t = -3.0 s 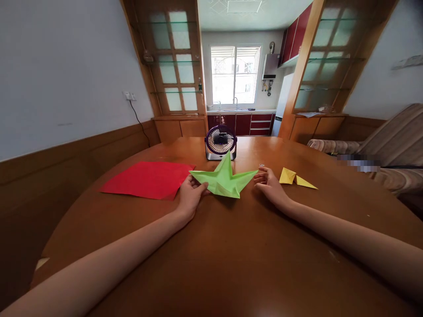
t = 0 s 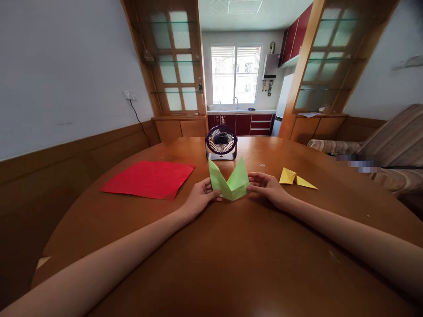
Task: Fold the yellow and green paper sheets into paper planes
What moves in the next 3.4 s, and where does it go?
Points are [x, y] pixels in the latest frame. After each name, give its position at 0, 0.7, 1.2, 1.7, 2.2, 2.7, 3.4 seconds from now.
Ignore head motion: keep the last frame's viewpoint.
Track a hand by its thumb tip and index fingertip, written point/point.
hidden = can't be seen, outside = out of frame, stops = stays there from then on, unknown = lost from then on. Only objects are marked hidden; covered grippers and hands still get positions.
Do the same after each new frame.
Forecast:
green folded paper: [229, 186] [230, 186] [228, 186] [224, 187] [224, 191] [228, 198] [225, 202]
left hand: [225, 192]/[223, 185] [227, 192]/[227, 191] [226, 187]/[226, 191] [224, 187]/[222, 186] [224, 176]/[221, 177] [231, 172]/[226, 176] [230, 176]/[225, 178]
right hand: [247, 189]/[245, 178] [244, 190]/[243, 192] [240, 185]/[239, 186] [229, 189]/[229, 183] [230, 189]/[230, 187] [235, 180]/[236, 184] [228, 178]/[231, 179]

